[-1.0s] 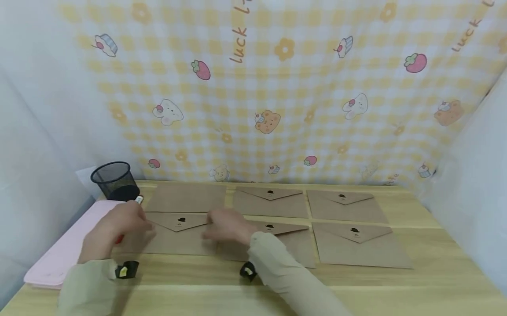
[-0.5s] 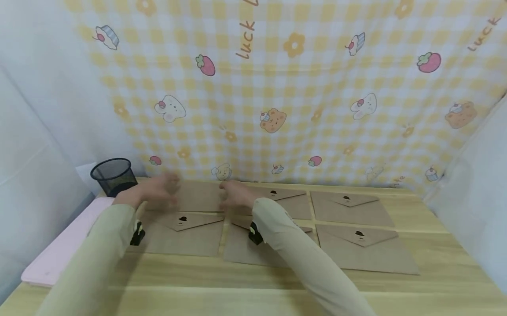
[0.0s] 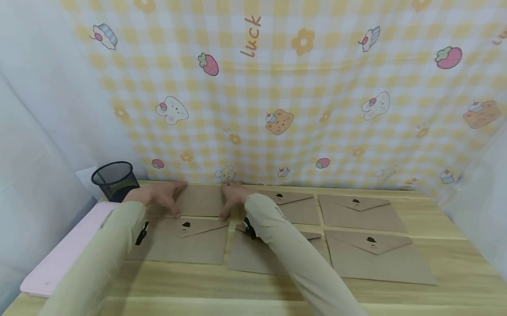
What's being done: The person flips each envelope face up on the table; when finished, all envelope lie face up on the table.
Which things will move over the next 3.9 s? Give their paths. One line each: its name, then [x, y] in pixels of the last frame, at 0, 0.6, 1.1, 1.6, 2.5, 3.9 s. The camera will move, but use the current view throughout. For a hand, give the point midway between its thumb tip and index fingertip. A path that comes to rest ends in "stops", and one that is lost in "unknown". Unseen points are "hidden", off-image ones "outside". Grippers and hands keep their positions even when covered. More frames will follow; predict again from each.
brown paper envelope: [198, 200] [200, 197] [237, 206] [268, 224] [278, 228] [252, 193]
left hand: [179, 201] [179, 191] [203, 203] [231, 215] [238, 226] [203, 199]
right hand: [218, 206] [223, 193] [260, 206] [305, 230] [330, 246] [277, 197]

